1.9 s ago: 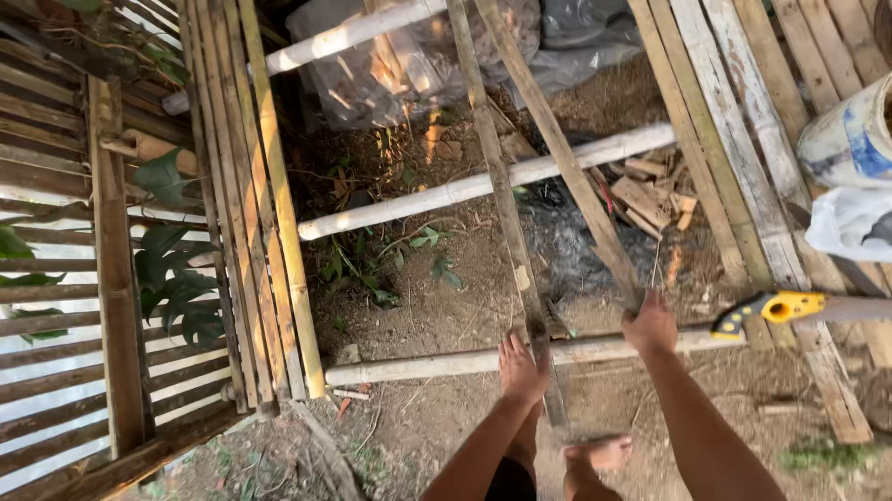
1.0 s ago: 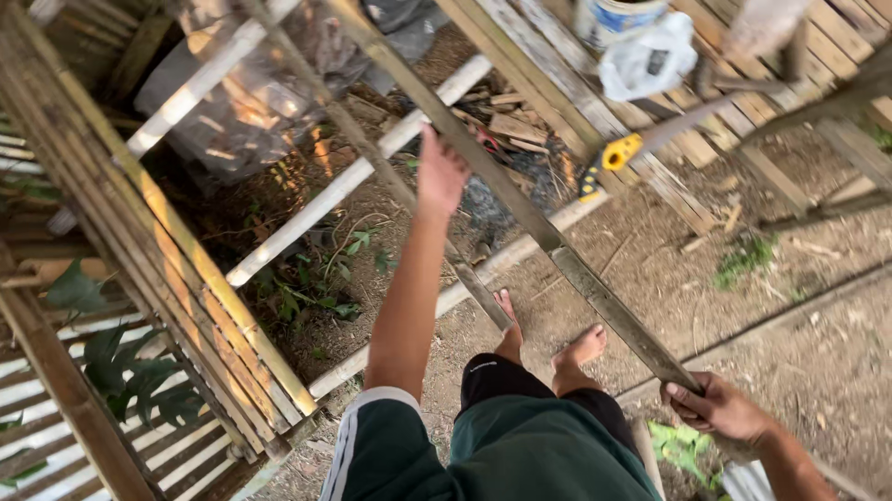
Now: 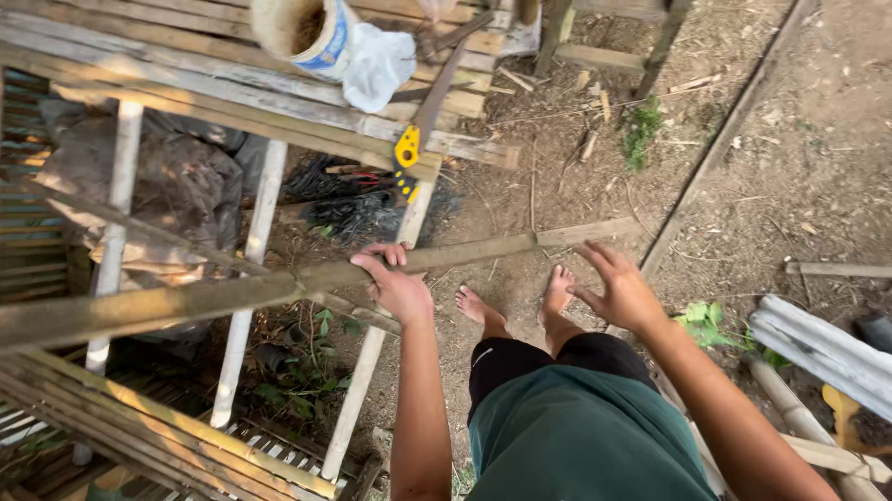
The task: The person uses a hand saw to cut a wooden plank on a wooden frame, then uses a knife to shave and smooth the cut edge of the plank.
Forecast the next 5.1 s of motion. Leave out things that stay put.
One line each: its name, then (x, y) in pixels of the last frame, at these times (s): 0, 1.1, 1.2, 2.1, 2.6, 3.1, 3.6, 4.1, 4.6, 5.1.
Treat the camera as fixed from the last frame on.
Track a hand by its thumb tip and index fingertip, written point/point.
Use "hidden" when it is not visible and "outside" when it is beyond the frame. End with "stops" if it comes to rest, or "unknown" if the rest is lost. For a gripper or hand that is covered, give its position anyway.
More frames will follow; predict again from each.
long bamboo slat: (328, 278) (406, 159) (380, 199) (416, 177) (424, 170) (446, 160) (550, 175) (610, 188) (650, 181) (687, 176)
dark-bladed machete: (425, 93) (425, 93) (425, 93) (449, 93) (462, 91) (599, 75) (670, 170) (566, 219) (561, 220) (585, 185)
left hand: (351, 253)/(379, 252) (434, 143)/(439, 84) (425, 126)/(437, 102) (438, 149)/(453, 158) (445, 146)/(460, 155) (448, 147)/(463, 155) (497, 180)/(516, 187) (550, 203)/(555, 211) (613, 176)/(598, 202) (696, 193)/(639, 132)
right hand: (564, 289)/(573, 239) (577, 180)/(577, 155) (571, 178)/(570, 155) (465, 81)/(469, 64) (492, 79)/(496, 84) (644, 66)/(644, 70) (672, 202)/(676, 214) (609, 237)/(602, 242) (614, 237)/(622, 221) (642, 232)/(644, 225)

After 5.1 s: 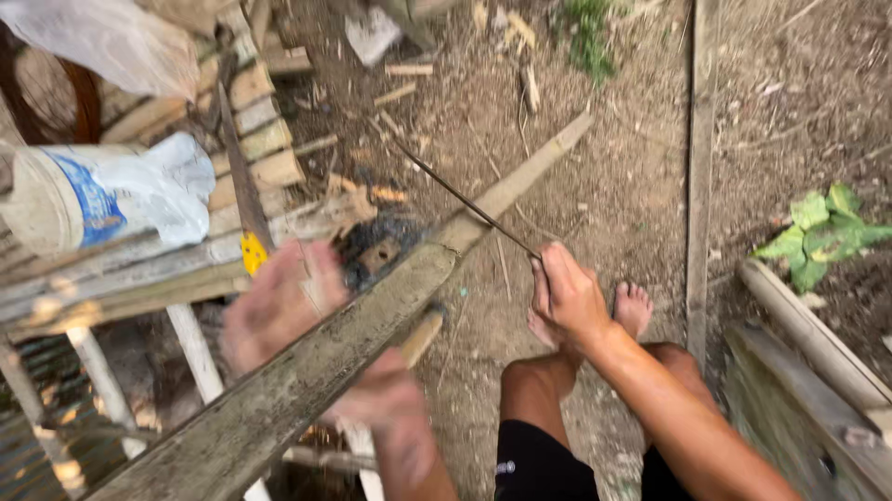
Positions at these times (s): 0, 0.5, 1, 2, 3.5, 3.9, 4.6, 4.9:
long bamboo slat: (376, 317) (494, 293) (502, 320) (506, 322) (465, 306) (482, 310) (500, 327) (504, 319)
dark-bladed machete: (477, 210) (588, 266) (591, 312) (575, 341) (570, 295) (582, 258) (558, 291) (567, 252)
left hand: (346, 403)/(214, 322) (427, 345)/(428, 326) (433, 391)/(432, 380) (455, 404)/(436, 406) (396, 379)/(379, 398) (436, 390)/(408, 401) (438, 392)/(436, 396) (439, 383)/(436, 391)
right hand: (541, 271)/(536, 263) (568, 253)/(571, 247) (552, 276)/(553, 270) (553, 307)/(553, 301) (560, 265)/(558, 257) (565, 241)/(568, 235) (559, 254)/(560, 252) (565, 228)/(573, 231)

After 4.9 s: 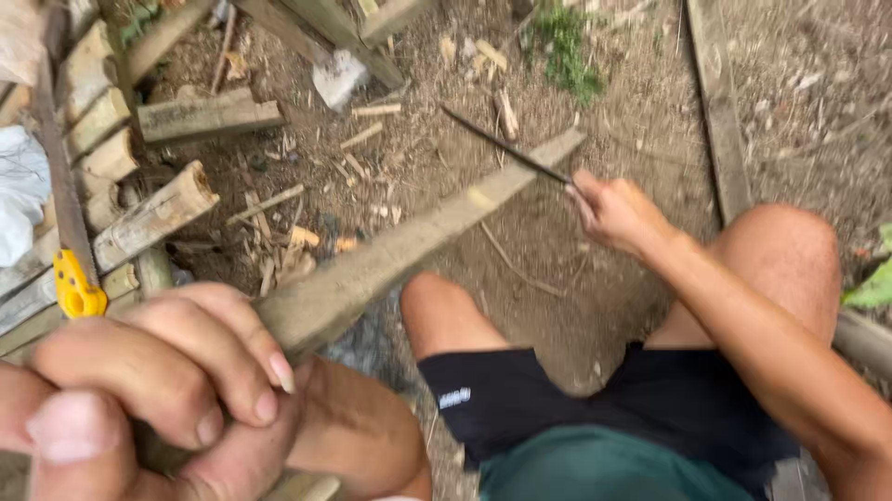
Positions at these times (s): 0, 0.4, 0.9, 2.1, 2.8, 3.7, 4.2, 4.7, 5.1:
long bamboo slat: (362, 271) (361, 291) (358, 280) (373, 293) (335, 272) (326, 292) (335, 301) (398, 314) (420, 313)
dark-bladed machete: (523, 159) (528, 190) (522, 152) (536, 170) (500, 137) (504, 133) (593, 128) (515, 192) (517, 212)
left hand: (98, 405)/(99, 431) (69, 401)/(85, 431) (122, 395)/(118, 435) (48, 464)/(156, 473) (285, 380)/(120, 396) (250, 365)/(123, 385) (138, 449)/(129, 453) (185, 431)/(191, 441) (235, 389)/(233, 374)
right hand: (571, 206)/(584, 210) (584, 204)/(587, 204) (577, 190)/(594, 196) (585, 211)/(586, 205) (591, 191)/(602, 187) (586, 171)/(597, 175) (632, 181)/(634, 191) (558, 237)/(559, 225) (566, 239)/(569, 229)

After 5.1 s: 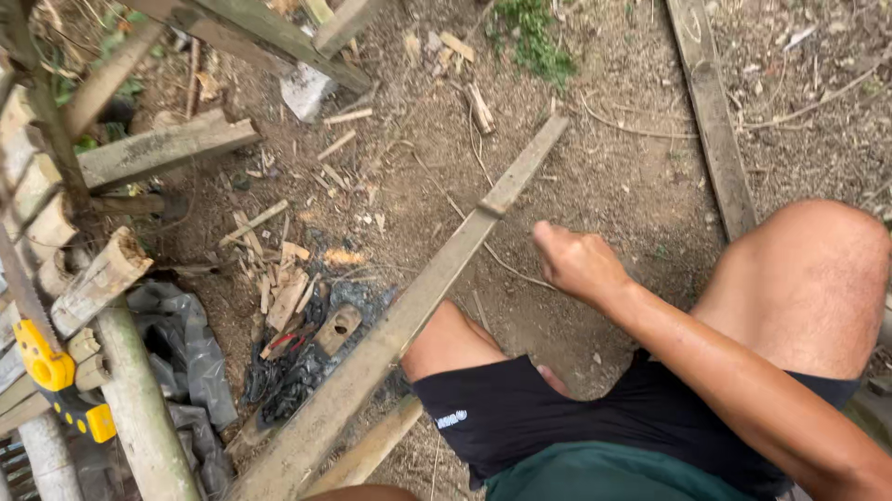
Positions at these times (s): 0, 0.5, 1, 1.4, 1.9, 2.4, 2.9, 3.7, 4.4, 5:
long bamboo slat: (383, 341) (364, 314) (356, 306) (382, 289) (406, 271) (426, 242) (412, 239) (369, 236) (353, 225) (351, 303)
dark-bladed machete: (495, 213) (499, 200) (494, 173) (489, 199) (506, 180) (518, 172) (551, 157) (563, 153) (557, 135) (523, 166)
left hand: (188, 443)/(188, 426) (221, 412)/(208, 361) (275, 371)/(273, 306) (280, 322)/(315, 320) (291, 315)/(317, 317) (293, 310)/(327, 310) (265, 289)/(282, 298) (213, 256)/(245, 258) (209, 245)/(240, 251) (265, 331)/(278, 328)
right hand: (547, 238)/(549, 228) (547, 236)/(550, 231) (542, 232)/(549, 227) (550, 227)/(548, 221) (554, 221)/(554, 211) (577, 193)/(575, 191) (592, 187)/(592, 179) (609, 198)/(603, 193) (609, 192)/(609, 182) (571, 223)/(576, 233)

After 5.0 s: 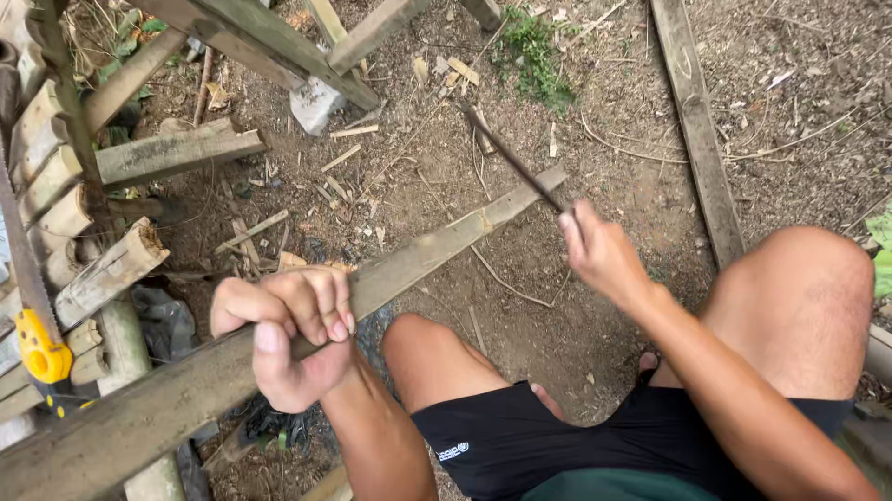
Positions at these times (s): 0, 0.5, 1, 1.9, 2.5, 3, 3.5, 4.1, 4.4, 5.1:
long bamboo slat: (348, 299) (361, 332) (382, 344) (378, 344) (368, 315) (365, 290) (362, 283) (363, 267) (362, 264) (355, 273)
dark-bladed machete: (523, 170) (433, 250) (421, 270) (515, 222) (524, 210) (534, 189) (509, 210) (525, 182) (531, 190) (560, 183)
left hand: (266, 323)/(279, 321) (284, 385)/(294, 377) (317, 409)/(324, 401) (316, 395)/(318, 393) (259, 380)/(267, 377) (237, 370)/(247, 366) (214, 360)/(224, 356) (208, 344)/(223, 336) (206, 321)/(218, 320) (204, 323)/(215, 323)
right hand: (569, 227)/(573, 237) (523, 304)/(528, 300) (515, 352)/(525, 337) (553, 258)/(557, 247) (561, 240)/(559, 240) (564, 228)/(564, 222) (577, 222)/(565, 214) (573, 203)/(573, 197) (583, 208)/(579, 204) (593, 204)/(593, 203)

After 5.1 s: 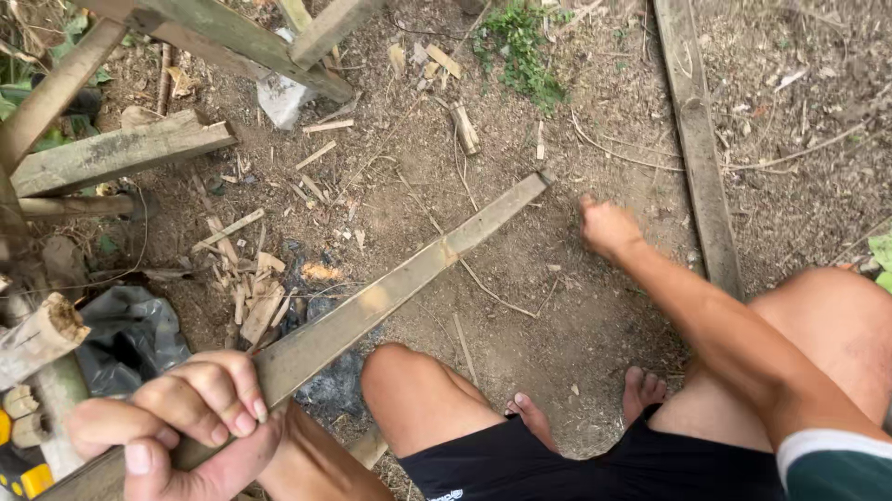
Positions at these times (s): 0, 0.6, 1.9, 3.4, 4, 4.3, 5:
long bamboo slat: (314, 345) (274, 357) (241, 455) (233, 467) (247, 460) (306, 448) (275, 426)
dark-bladed machete: (551, 182) (558, 178) (537, 188) (455, 264) (480, 211) (525, 213) (541, 206)
left hand: (128, 447)/(147, 434) (130, 423)/(146, 410) outside/(205, 480) outside/(241, 480) outside outside outside
right hand: (585, 206)/(585, 202) (585, 215)/(595, 209) (574, 234)/(572, 244) (509, 319)/(515, 346) (541, 259)/(552, 255) (568, 248)/(569, 248) (578, 236)/(582, 229)

